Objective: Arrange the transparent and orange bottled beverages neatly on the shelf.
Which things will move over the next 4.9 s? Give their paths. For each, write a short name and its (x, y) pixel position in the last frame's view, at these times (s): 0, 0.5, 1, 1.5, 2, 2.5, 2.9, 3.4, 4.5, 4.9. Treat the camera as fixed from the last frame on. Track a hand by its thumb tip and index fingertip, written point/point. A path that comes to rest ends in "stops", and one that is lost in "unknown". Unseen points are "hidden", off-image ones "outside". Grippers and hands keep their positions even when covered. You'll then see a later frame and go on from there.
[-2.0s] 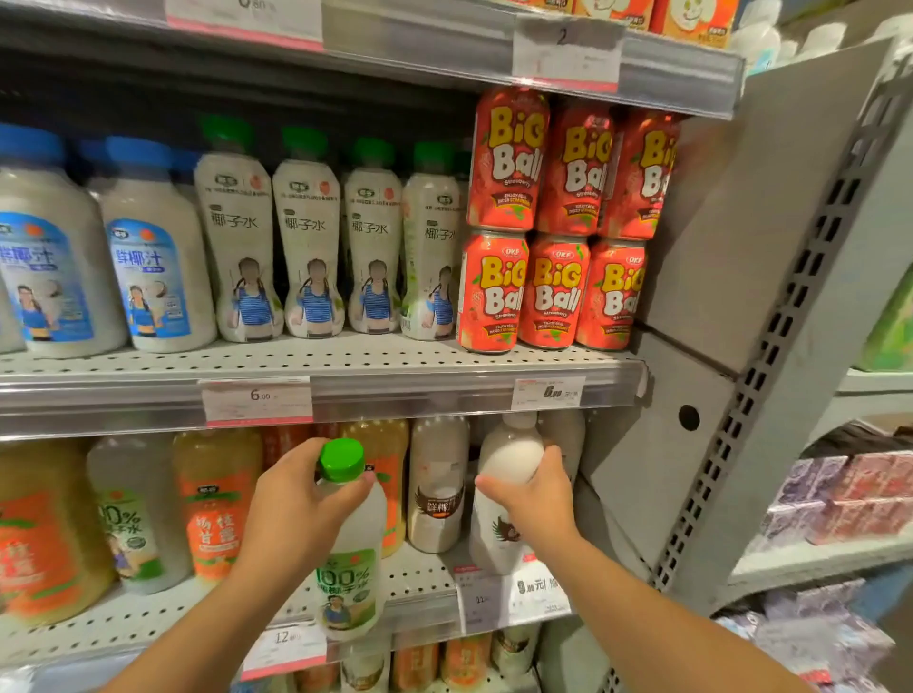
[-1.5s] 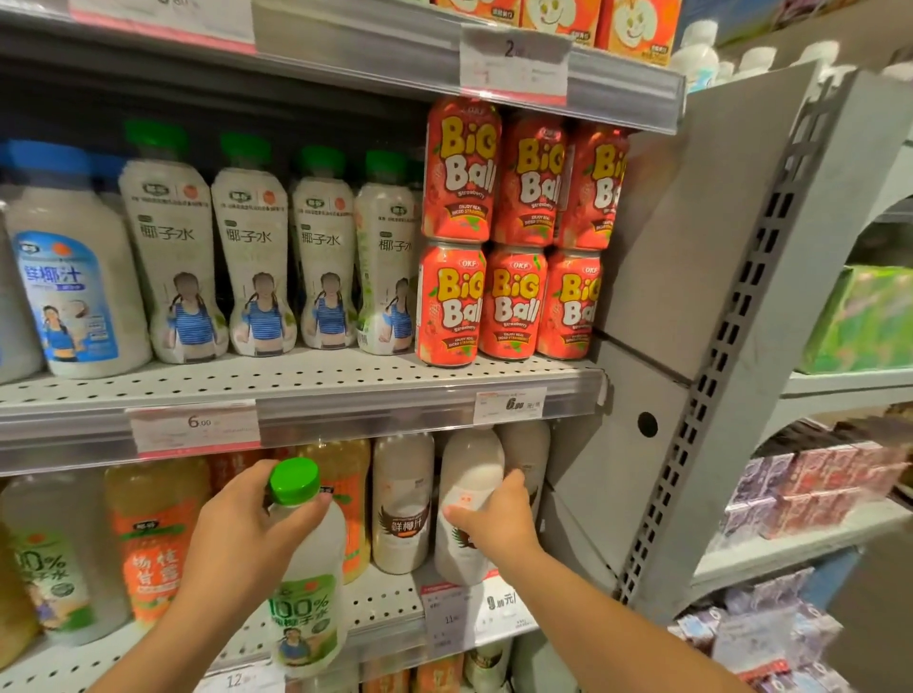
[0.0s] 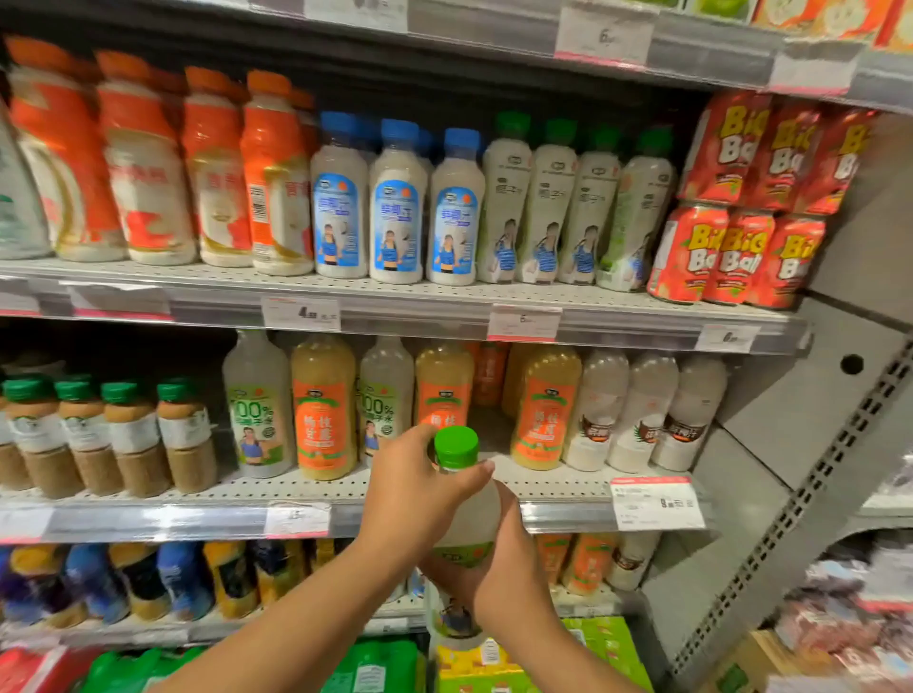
clear coconut water bottle with green cap: (461, 540) (358, 527) (219, 497) (138, 533) (163, 530) (230, 530) (362, 513) (428, 501) (414, 508) (419, 503)
orange mango drink bottle with white cap: (324, 407) (324, 407) (324, 407) (333, 411) (319, 411) (357, 433) (501, 435) (515, 417) (489, 420) (511, 423)
left hand: (492, 464)/(462, 462) (381, 457)/(363, 444) (248, 441)/(235, 426) (185, 474)/(173, 456) (208, 471)/(201, 448) (276, 472)/(268, 452) (392, 464)/(381, 440) (447, 451)/(433, 432) (435, 457)/(423, 439) (440, 453)/(428, 436)
right hand: (413, 567)/(469, 477) (314, 555)/(365, 468) (305, 393)/(344, 365) (307, 341)/(345, 353) (287, 366)/(314, 355) (339, 415)/(357, 403) (496, 408)/(515, 396) (513, 374)/(526, 371) (463, 364)/(493, 372) (511, 365)/(529, 382)

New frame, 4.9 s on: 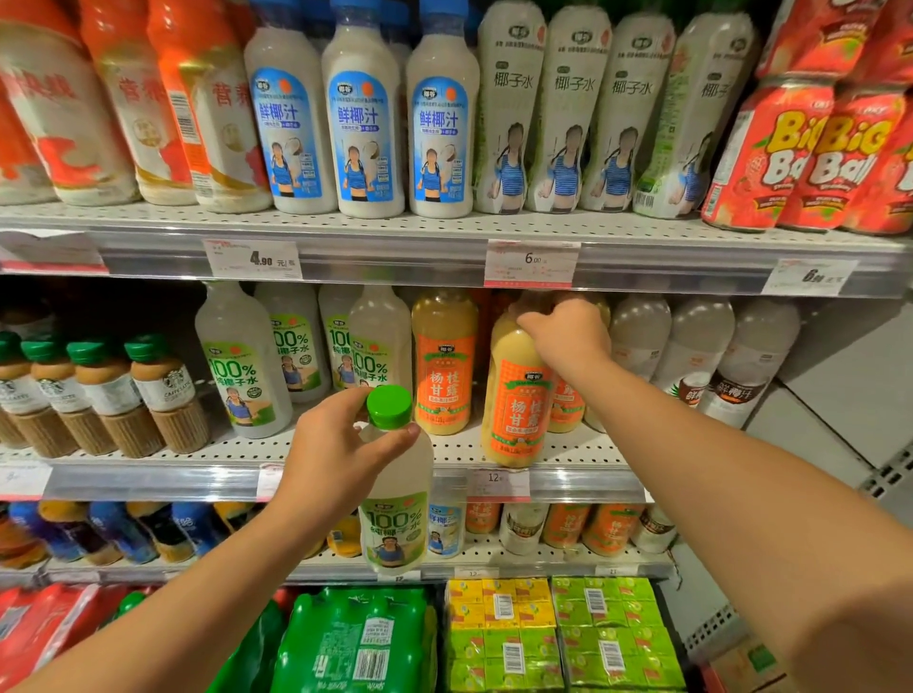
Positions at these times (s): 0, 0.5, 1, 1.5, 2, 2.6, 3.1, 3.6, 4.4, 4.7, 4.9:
clear coconut water bottle with green cap: (394, 483) (398, 482) (381, 482) (365, 487) (345, 476) (337, 402) (346, 381) (352, 379) (347, 365) (365, 379) (365, 379)
orange mango drink bottle with white cap: (519, 383) (524, 377) (509, 365) stops
left hand: (419, 425)/(407, 405) (422, 425)/(410, 404) (403, 421)/(389, 402) (386, 424)/(371, 404) (344, 409)/(330, 394) (165, 287)/(170, 217) (172, 297)/(176, 222) (179, 300)/(175, 219) (183, 306)/(179, 223) (193, 303)/(173, 222) (276, 398)/(274, 325)
right hand: (519, 315)/(541, 336) (489, 426)/(540, 403) (486, 401)/(526, 390) (485, 399)/(531, 386) (285, 530)/(345, 429) (246, 419)/(344, 352) (263, 378)/(337, 354) (284, 417)/(337, 390) (297, 394)/(336, 381) (343, 445)/(368, 402) (481, 500)/(484, 466)

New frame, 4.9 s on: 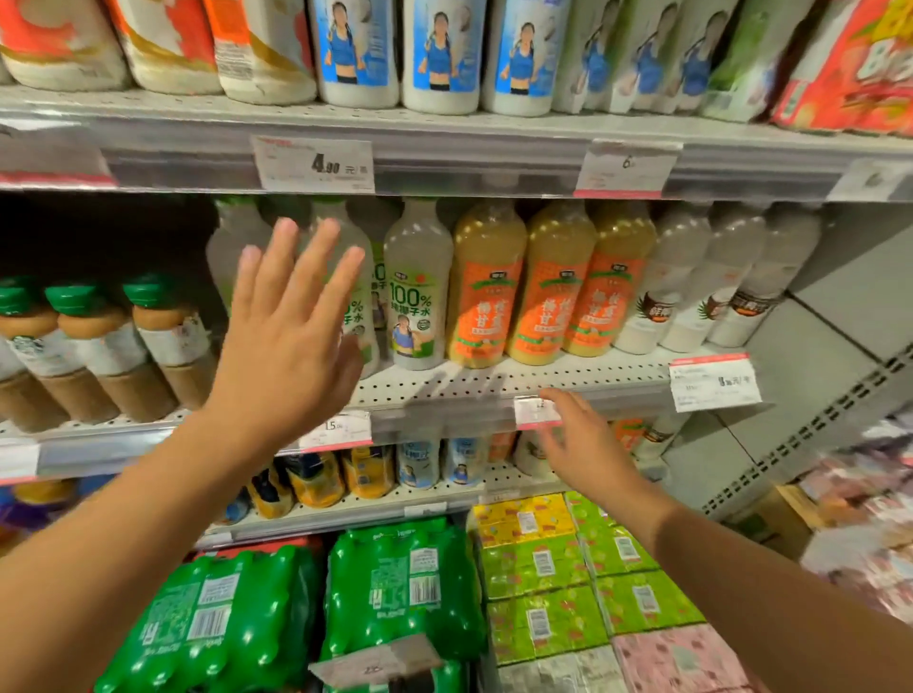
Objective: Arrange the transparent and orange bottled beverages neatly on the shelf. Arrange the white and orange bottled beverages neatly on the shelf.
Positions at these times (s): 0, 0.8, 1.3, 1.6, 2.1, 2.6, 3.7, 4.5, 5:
white coconut milk bottle: (532, 454) (532, 454) (532, 454) (541, 445) (558, 438) (571, 461) (698, 556) (703, 574) (707, 573)
orange mango drink bottle with white cap: (628, 433) (628, 433) (628, 433) (628, 433) (628, 433) (628, 433) (628, 433) (637, 430) (652, 444)
left hand: (349, 334)/(340, 248) (468, 474)/(456, 423) (565, 445)/(552, 459) (552, 430)/(540, 425) (597, 435)/(583, 418) (608, 467)/(593, 444) (681, 445)/(685, 444) (671, 427)/(646, 431) (688, 450)/(673, 428)
right hand: (542, 425)/(539, 393) (633, 453)/(609, 393) (674, 441)/(641, 391) (671, 438)/(643, 394) (682, 441)/(647, 394) (649, 541)/(649, 486) (717, 568)/(741, 522) (722, 590)/(742, 538) (724, 592)/(747, 541)

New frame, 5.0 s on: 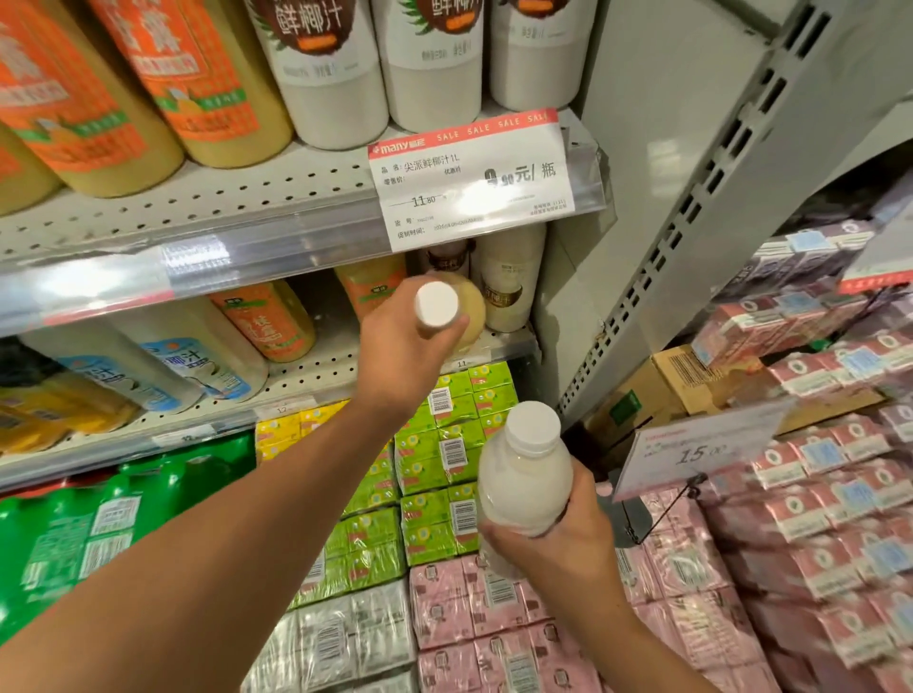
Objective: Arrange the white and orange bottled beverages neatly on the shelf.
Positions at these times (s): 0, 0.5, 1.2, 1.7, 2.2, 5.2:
white coconut milk bottle: (522, 486) (468, 413) (418, 326) (420, 297) (427, 292) (411, 296)
orange mango drink bottle with white cap: (448, 313) (312, 414) (263, 427) (263, 425) (256, 423) (323, 316)
left hand: (465, 317)/(444, 283) (311, 401)/(288, 375) (258, 416)/(232, 383) (251, 414)/(236, 380) (252, 415)/(222, 386) (310, 343)/(282, 297)
right hand: (479, 538)/(541, 451) (438, 449)/(493, 382) (403, 349)/(452, 307) (409, 300)/(459, 254) (408, 288)/(457, 255) unknown

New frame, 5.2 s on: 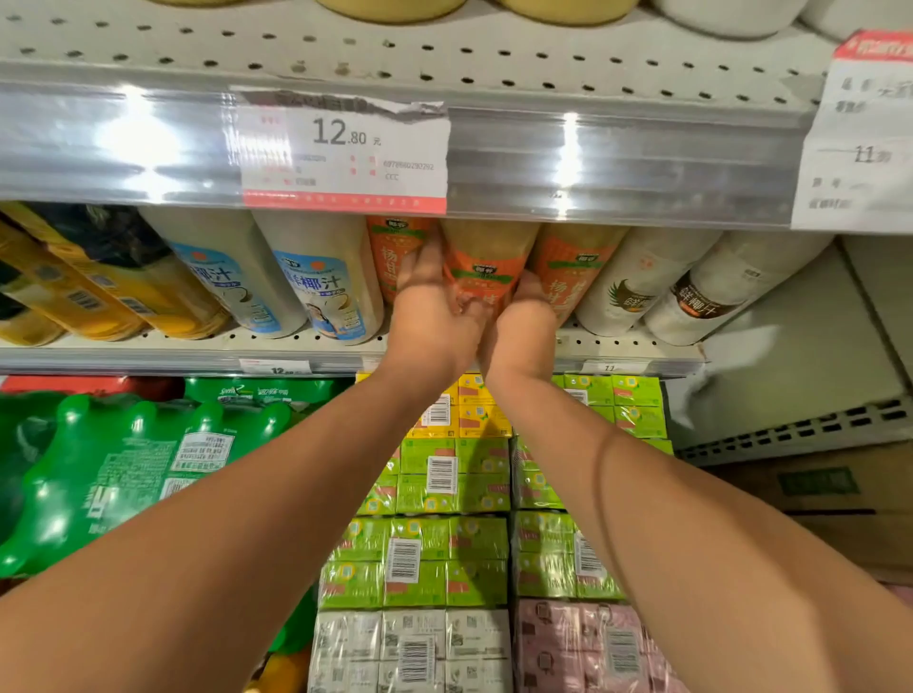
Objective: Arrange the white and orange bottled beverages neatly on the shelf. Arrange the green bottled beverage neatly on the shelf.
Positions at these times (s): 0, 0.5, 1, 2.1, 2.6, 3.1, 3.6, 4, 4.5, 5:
orange mango drink bottle with white cap: (486, 272) (487, 272) (489, 271) (407, 283) (407, 283) hidden hidden hidden hidden hidden
left hand: (477, 305)/(453, 236) (480, 299)/(468, 245) (475, 295)/(478, 230) outside unknown

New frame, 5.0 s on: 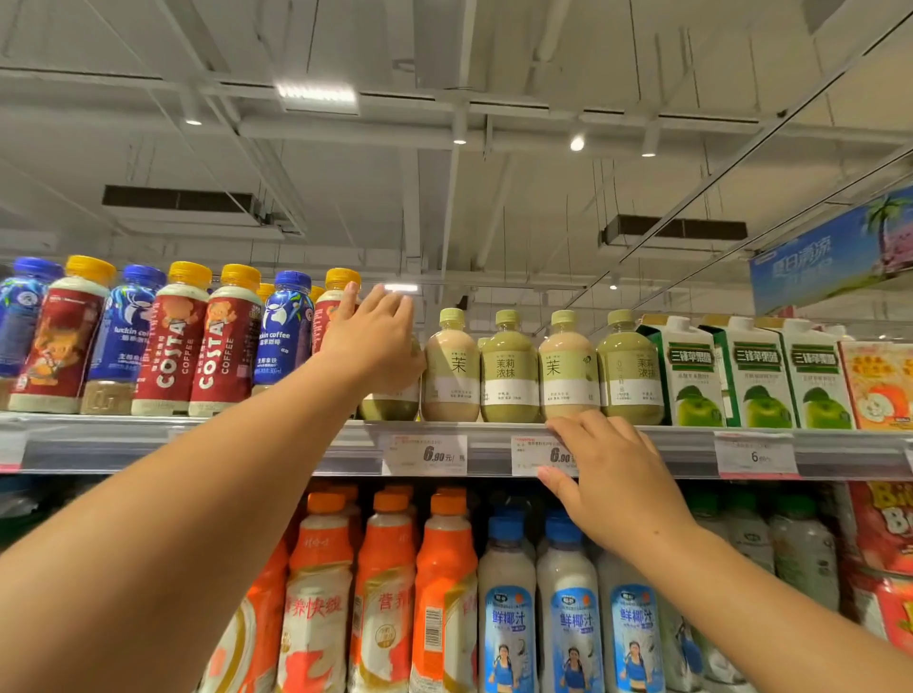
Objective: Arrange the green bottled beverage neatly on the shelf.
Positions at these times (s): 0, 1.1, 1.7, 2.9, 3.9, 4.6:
green milk tea bottle: (391, 374) (503, 415) (684, 472) (751, 494) (576, 359) (570, 363)
beige milk tea bottle: (568, 367) (568, 367) (568, 367) (589, 366) (387, 350) (391, 361)
left hand: (423, 343)/(410, 288) (532, 332)/(509, 311) (721, 381)/(675, 369) (625, 347)/(604, 290) (428, 315)/(399, 265) (436, 329)/(399, 279)
right hand: (533, 460)/(542, 408) (542, 426)/(555, 369) (656, 448)/(665, 400) (739, 480)/(724, 436) (532, 336)/(582, 321) (530, 356)/(587, 301)

